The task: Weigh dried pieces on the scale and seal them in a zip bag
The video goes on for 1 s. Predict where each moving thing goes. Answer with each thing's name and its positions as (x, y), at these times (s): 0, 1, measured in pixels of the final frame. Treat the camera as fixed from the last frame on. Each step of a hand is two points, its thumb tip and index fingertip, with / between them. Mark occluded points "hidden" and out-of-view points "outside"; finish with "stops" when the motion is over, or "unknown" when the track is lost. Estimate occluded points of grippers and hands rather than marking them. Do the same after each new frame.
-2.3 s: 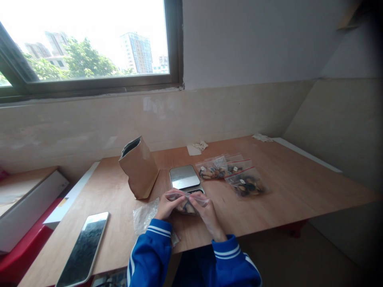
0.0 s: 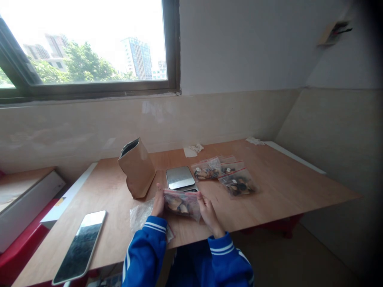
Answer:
clear zip bag of dried pieces: (181, 205) (214, 186)
left hand: (160, 184)/(174, 194) (156, 183)/(152, 175)
right hand: (199, 192)/(186, 195) (208, 187)/(207, 176)

